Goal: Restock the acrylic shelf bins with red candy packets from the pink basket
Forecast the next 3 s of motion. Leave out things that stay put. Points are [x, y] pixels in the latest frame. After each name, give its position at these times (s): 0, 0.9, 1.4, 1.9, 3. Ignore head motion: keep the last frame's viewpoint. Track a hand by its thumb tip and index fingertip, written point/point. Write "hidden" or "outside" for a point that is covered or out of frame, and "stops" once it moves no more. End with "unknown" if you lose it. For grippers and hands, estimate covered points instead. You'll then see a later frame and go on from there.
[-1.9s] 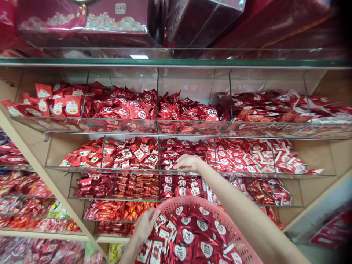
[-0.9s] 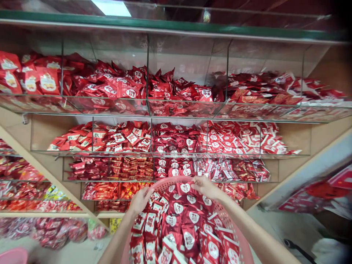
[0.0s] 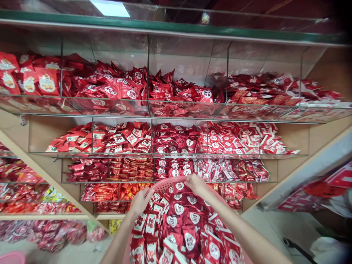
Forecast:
pink plastic basket: [184, 227] [181, 221] [180, 218] hidden [184, 224]
right hand: [187, 182]/[188, 186] [168, 185]/[167, 184] [157, 147]/[164, 150] [152, 149]/[158, 149] [190, 190]/[191, 185]

